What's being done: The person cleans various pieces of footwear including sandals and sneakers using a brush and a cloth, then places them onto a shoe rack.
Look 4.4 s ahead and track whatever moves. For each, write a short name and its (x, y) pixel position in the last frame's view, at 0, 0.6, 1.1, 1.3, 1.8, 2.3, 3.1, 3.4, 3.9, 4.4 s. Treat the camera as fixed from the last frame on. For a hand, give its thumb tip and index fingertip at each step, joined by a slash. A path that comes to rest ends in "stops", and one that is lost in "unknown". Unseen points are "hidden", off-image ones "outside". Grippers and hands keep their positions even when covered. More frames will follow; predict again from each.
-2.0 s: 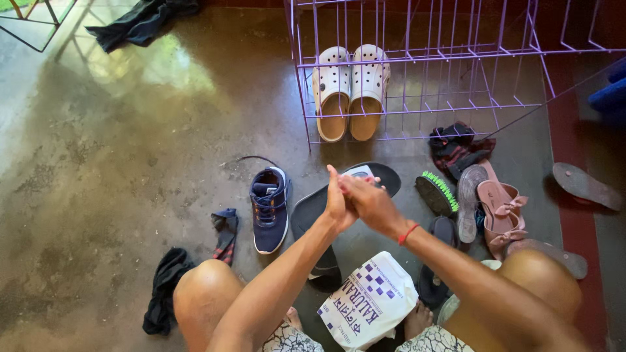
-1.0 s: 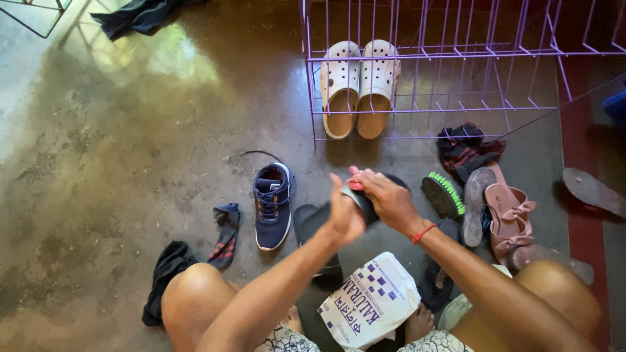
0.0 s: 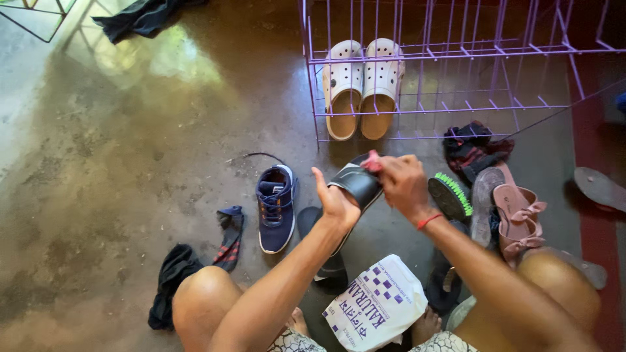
black slide sandal with grey strap: (352, 191) (342, 187) (340, 213) (326, 216) (381, 230) (362, 228) (347, 194) (360, 169) (379, 157) (419, 118)
pink checked cloth: (372, 162) (368, 189) (371, 182) (353, 185) (366, 201) (383, 194) (406, 205) stops
left hand: (312, 169)/(359, 164) (306, 174)/(343, 168) (341, 183)/(372, 182) (363, 184)/(375, 201) (380, 255)/(377, 240) (360, 256)/(363, 245) (362, 191)/(361, 182) (354, 162)/(357, 155) (372, 149)/(377, 148) (383, 169)/(386, 171)
right hand: (380, 172)/(373, 165) (371, 188)/(366, 179) (376, 177)/(369, 170) (367, 196)/(357, 182) (372, 202)/(369, 202) (377, 212)/(371, 207) (389, 176)/(401, 177) (360, 225)/(378, 227) (386, 200)/(391, 211) (427, 160)/(429, 169)

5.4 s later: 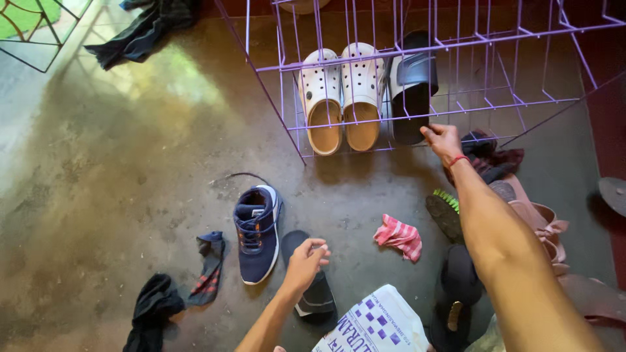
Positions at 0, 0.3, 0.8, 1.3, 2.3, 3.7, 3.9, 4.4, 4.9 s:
black slide sandal with grey strap: (412, 90) (403, 102) (402, 111) stops
black slide sandal with grey strap: (309, 279) (303, 290) (309, 274) (327, 236) (327, 244) (332, 236) (332, 237) (337, 235) (330, 246)
scrub brush with green bristles: (445, 213) (445, 213) (444, 232) (432, 222) (325, 241) (319, 252) (339, 237) (356, 216) (330, 233)
left hand: (326, 247)/(327, 243) (327, 298)/(332, 269) (310, 295)/(324, 269) (320, 228)/(327, 231) (298, 233)/(328, 226) (295, 229)/(329, 218) (295, 231)/(325, 220) (313, 225)/(334, 219) (363, 257)/(346, 232)
right hand: (421, 128)/(421, 133) (411, 145)/(417, 137) (423, 224)/(435, 192) (435, 230)/(441, 194) (328, 235)/(334, 201) (341, 262)/(324, 223) (356, 243)/(351, 203) (369, 225)/(371, 187) (336, 225)/(340, 194)

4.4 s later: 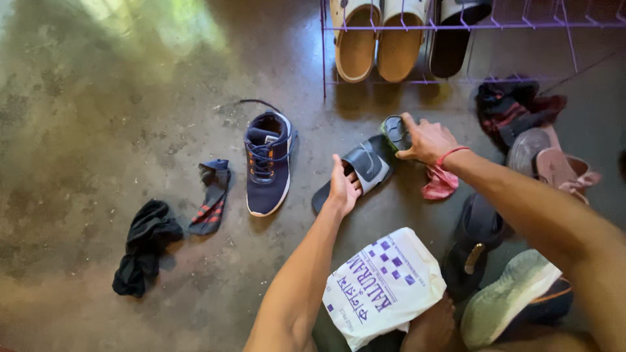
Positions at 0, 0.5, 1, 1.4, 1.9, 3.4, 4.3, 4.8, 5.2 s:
scrub brush with green bristles: (397, 135) (374, 143) (371, 135) (405, 126) (430, 119) (393, 130) (400, 136) (417, 127) (433, 121)
left hand: (335, 156)/(356, 155) (389, 191)/(371, 165) (390, 208)/(370, 173) (388, 206)/(369, 178) (388, 200)/(363, 166) (361, 167)/(358, 178) stops
right hand: (399, 158)/(405, 117) (369, 149)/(373, 119) (377, 157)/(377, 118) (404, 149)/(401, 108) (423, 147)/(438, 110) (386, 148)/(415, 118) (393, 154)/(422, 123) (407, 143)/(444, 113) (421, 140)/(456, 112)

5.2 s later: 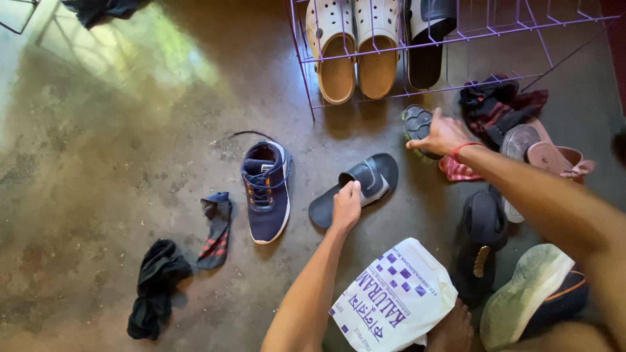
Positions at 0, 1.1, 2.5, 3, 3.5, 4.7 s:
black slide sandal with grey strap: (355, 191) (367, 188) (365, 199) (368, 194) stops
scrub brush with green bristles: (419, 128) (453, 127) (376, 179) (396, 146) (413, 139) (393, 157)
left hand: (355, 180)/(353, 191) (375, 181)/(366, 162) (377, 224)/(354, 185) stops
right hand: (409, 147)/(439, 117) (438, 139)/(475, 111) (373, 199)/(385, 167) (387, 168)/(417, 132) (407, 165)/(427, 133) (398, 177)/(413, 146)

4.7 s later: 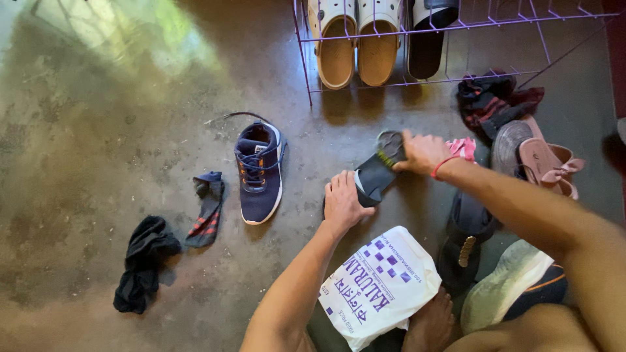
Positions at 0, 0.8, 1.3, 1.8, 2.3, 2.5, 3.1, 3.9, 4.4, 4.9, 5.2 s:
scrub brush with green bristles: (391, 149) (396, 124) (401, 132) (395, 136) (382, 159) (389, 142) (378, 125) (400, 121) (393, 141) (428, 134) (425, 143)
left hand: (373, 212)/(352, 172) (373, 213)/(352, 173) (373, 213)/(351, 173) (373, 211)/(352, 171) (373, 210)/(352, 170) (374, 210)/(352, 170) (376, 210)/(353, 169) (375, 211)/(353, 170) (375, 209)/(353, 168) (364, 182)/(341, 160) (326, 188)/(324, 192)
right hand: (395, 169)/(411, 138) (396, 150)/(412, 116) (399, 156)/(417, 122) (397, 157)/(414, 126) (389, 178)/(392, 143) (393, 161)/(404, 129) (373, 148)/(392, 117) (394, 146)/(413, 115) (392, 166)/(410, 138) (421, 149)/(445, 122) (418, 155)/(442, 129)

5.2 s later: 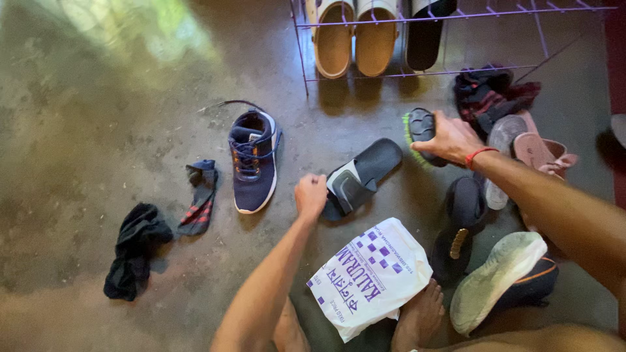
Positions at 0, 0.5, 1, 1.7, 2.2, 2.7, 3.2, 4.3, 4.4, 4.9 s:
black slide sandal with grey strap: (359, 179) (371, 165) (370, 165) (372, 176) (370, 169) (369, 167) (368, 154) (347, 173) stops
pink checked cloth: (449, 136) (449, 136) (449, 136) (449, 136) (449, 136) (449, 136) (449, 136) (437, 133) (442, 140) (375, 133)
scrub brush with green bristles: (422, 135) (350, 175) (339, 173) (362, 138) (349, 151) (418, 122) (358, 175) (402, 227) stops
left hand: (323, 179)/(320, 183) (311, 182)/(350, 174) (308, 178)/(351, 172) (314, 183)/(355, 178) (318, 183)/(351, 176) (365, 194)/(358, 183) (345, 176)/(347, 178) (320, 167)/(323, 173) (319, 168)/(325, 171) (313, 164)/(323, 177)
right hand: (414, 147)/(439, 121) (357, 197)/(348, 156) (346, 196)/(338, 155) (378, 145)/(359, 133) (356, 171)/(359, 131) (415, 134)/(439, 108) (374, 191)/(357, 152) (435, 143)/(437, 129) (446, 149)/(448, 147) (377, 154)/(370, 141)

